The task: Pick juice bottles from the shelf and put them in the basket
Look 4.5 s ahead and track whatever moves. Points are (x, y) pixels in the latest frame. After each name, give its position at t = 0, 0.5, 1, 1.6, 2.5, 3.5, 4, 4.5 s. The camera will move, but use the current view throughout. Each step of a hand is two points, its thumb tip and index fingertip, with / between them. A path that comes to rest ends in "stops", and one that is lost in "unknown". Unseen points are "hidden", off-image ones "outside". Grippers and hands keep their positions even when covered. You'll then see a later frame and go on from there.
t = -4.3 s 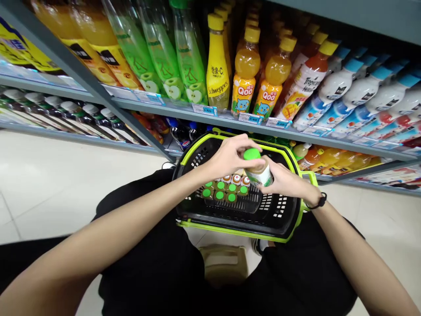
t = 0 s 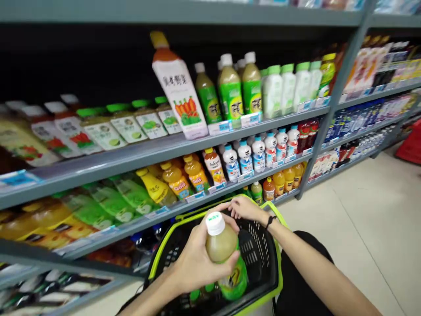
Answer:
green-label juice bottle with white cap: (226, 257) (219, 249) (209, 241) (208, 226) (208, 235) (209, 234) (206, 229) (206, 228)
left hand: (236, 248)/(236, 223) (210, 254)/(200, 239) (186, 236)/(180, 215) (185, 241)/(182, 223) (185, 241)/(184, 229) (187, 238)/(185, 229) (184, 219)/(187, 216) (174, 222)/(184, 215)
right hand: (229, 206)/(229, 213) (200, 236)/(205, 239) (200, 237)/(194, 252) (199, 255)/(203, 239) (195, 266)/(208, 256) (197, 265)/(209, 255) (195, 263)/(201, 244) (196, 267)/(203, 242)

